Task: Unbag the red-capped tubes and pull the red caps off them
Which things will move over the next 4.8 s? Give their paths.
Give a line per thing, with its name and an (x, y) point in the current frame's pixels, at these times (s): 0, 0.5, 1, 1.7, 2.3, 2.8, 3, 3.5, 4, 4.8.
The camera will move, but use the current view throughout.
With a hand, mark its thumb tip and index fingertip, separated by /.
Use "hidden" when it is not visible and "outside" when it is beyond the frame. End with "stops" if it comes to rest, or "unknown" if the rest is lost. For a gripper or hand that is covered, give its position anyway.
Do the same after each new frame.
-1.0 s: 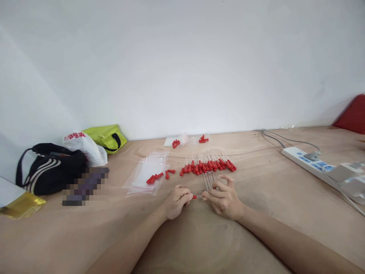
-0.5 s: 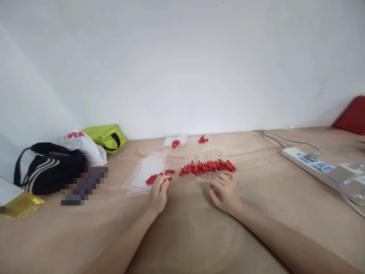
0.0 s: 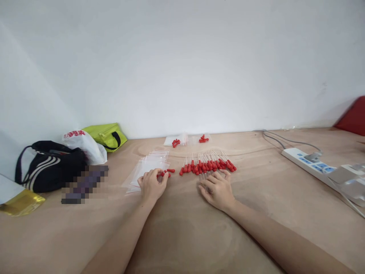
red rubber cap: hidden hidden (184, 168) (192, 184) (192, 192) (190, 191) (189, 192) (156, 170) (156, 174) hidden
clear glass tube: hidden hidden hidden (201, 184) (198, 192) (196, 191) (195, 192) (205, 177) (201, 185) hidden
left hand: (166, 174)/(163, 174) (180, 177)/(179, 174) (183, 170)/(185, 167) (188, 186)/(192, 183) (191, 190)/(191, 198) (189, 188)/(185, 199) (187, 187)/(181, 198) (156, 170)/(155, 167) (162, 173)/(159, 173) (179, 169)/(178, 169)
right hand: (201, 186)/(200, 185) (198, 189)/(199, 180) (208, 179)/(204, 178) (203, 185)/(198, 181) (202, 192)/(201, 194) (201, 191)/(198, 191) (201, 192)/(197, 191) (210, 179)/(205, 177) (199, 192)/(201, 184) (207, 180)/(205, 180)

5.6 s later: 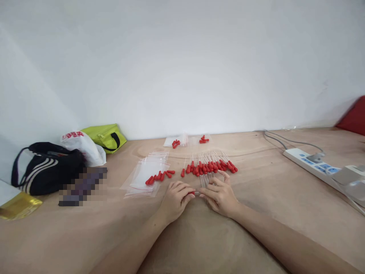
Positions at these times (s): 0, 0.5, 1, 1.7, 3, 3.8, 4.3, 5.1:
red rubber cap: (191, 193) (191, 197) (171, 178) (154, 175) hidden hidden hidden hidden
clear glass tube: (198, 193) (198, 197) (202, 182) (198, 191) hidden hidden hidden hidden
red rubber cap: (183, 173) (183, 173) (183, 173) (183, 173) (179, 180) (194, 186) (193, 196) (151, 171)
clear glass tube: hidden hidden hidden hidden (194, 172) (203, 184) (200, 196) (202, 187)
left hand: (194, 195)/(196, 193) (192, 195)/(190, 203) (170, 179)/(173, 176) (158, 174)/(157, 173) (177, 183)/(178, 182) (191, 188)/(193, 187) (194, 196)/(194, 204) (152, 172)/(151, 167)
right hand: (202, 194)/(198, 192) (203, 196)/(201, 197) (207, 183)/(201, 182) (190, 205)/(195, 190) (211, 187)/(207, 175) (204, 184)/(197, 179) (205, 195)/(201, 196) (209, 193)/(202, 190)

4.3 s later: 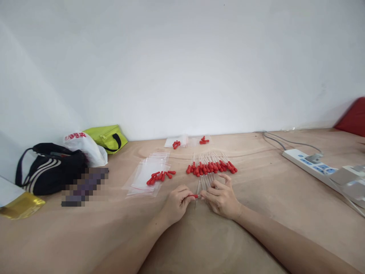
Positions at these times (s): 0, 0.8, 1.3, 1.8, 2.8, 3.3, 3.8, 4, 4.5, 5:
red rubber cap: (194, 196) (152, 171) (153, 176) (153, 176) hidden hidden hidden hidden hidden hidden
clear glass tube: (200, 196) (202, 188) (200, 187) hidden hidden hidden hidden hidden hidden hidden
red rubber cap: hidden hidden hidden hidden (183, 181) (191, 194) (191, 200) (191, 200) (184, 191) (152, 170)
clear glass tube: hidden hidden hidden hidden (197, 175) (199, 194) (198, 200) (198, 200) (201, 189) (201, 186)
left hand: (194, 196)/(194, 204) (153, 173)/(152, 168) (193, 216)/(191, 185) (198, 197)/(195, 180) (181, 183)/(180, 182) (194, 196)/(197, 189) (193, 198)/(191, 206) (192, 198)/(190, 208) (187, 190)/(188, 197) (153, 170)/(151, 168)
right hand: (205, 195)/(202, 196) (209, 193)/(203, 191) (201, 196)/(200, 192) (201, 189)/(201, 182) (210, 183)/(208, 173) (202, 194)/(200, 193) (203, 199)/(203, 200) (204, 200)/(202, 200) (206, 190)/(202, 188) (204, 186)/(201, 186)

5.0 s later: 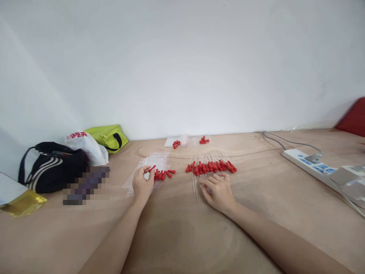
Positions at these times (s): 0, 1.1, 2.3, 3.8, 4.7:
red rubber cap: (188, 168) (188, 168) (195, 191) (149, 167) hidden
clear glass tube: hidden hidden (203, 191) (205, 173) hidden
left hand: (153, 169)/(151, 167) (169, 176)/(169, 172) (189, 191)/(192, 190) (147, 170)/(148, 165) (186, 183)/(187, 179)
right hand: (203, 185)/(200, 185) (207, 183)/(204, 184) (202, 191)/(198, 187) (213, 182)/(206, 176) (198, 193)/(200, 187)

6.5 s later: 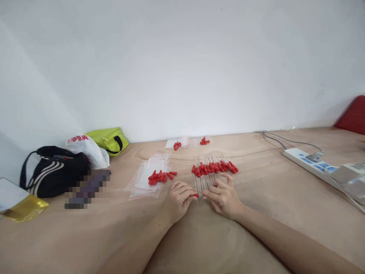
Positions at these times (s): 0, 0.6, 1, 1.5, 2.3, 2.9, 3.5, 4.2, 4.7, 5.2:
red rubber cap: (195, 196) (197, 200) (196, 200) (156, 171) hidden hidden hidden hidden hidden hidden
clear glass tube: (202, 196) (203, 200) (202, 201) (209, 175) (201, 187) hidden hidden hidden hidden hidden
red rubber cap: hidden hidden hidden hidden hidden hidden hidden (210, 184) (204, 194) (202, 198)
clear glass tube: hidden hidden hidden hidden hidden hidden hidden (193, 182) (195, 194) (196, 197)
left hand: (197, 197)/(198, 196) (195, 197)/(195, 206) (195, 198)/(193, 209) (153, 173)/(156, 169) (182, 189)/(181, 177) (204, 207)/(197, 177) (200, 207)/(194, 179) (188, 188)/(186, 173) (193, 194)/(195, 195) (192, 196)/(195, 200)
right hand: (205, 195)/(202, 195) (207, 199)/(204, 199) (210, 199)/(204, 199) (217, 182)/(209, 176) (199, 190)/(201, 189) (203, 183)/(202, 183) (212, 167)/(212, 166) (216, 187)/(210, 182) (204, 195)/(202, 193) (206, 199)/(206, 201)

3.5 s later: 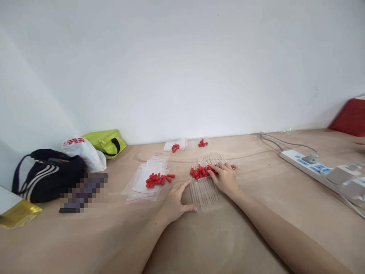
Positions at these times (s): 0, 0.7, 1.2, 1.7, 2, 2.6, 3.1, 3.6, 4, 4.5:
red rubber cap: hidden (208, 186) (202, 197) (201, 201) (202, 202) (220, 183) (226, 176) hidden hidden hidden
clear glass tube: hidden (191, 185) (193, 198) (194, 201) (195, 202) (181, 188) (182, 184) hidden hidden hidden
left hand: (198, 210)/(192, 182) (186, 191)/(184, 176) (191, 197)/(193, 198) (190, 200)/(193, 203) (190, 200)/(193, 203) (176, 191)/(180, 187) (181, 192)/(184, 183) (200, 210)/(189, 181) (199, 208)/(189, 180) (191, 199)/(184, 176)
right hand: (210, 170)/(210, 168) (214, 190)/(208, 185) (202, 198)/(200, 197) (204, 202)/(205, 205) (205, 203)/(207, 207) (221, 187)/(220, 188) (228, 179)/(230, 180) (225, 175)/(226, 175) (214, 169)/(216, 167) (217, 177)/(213, 176)

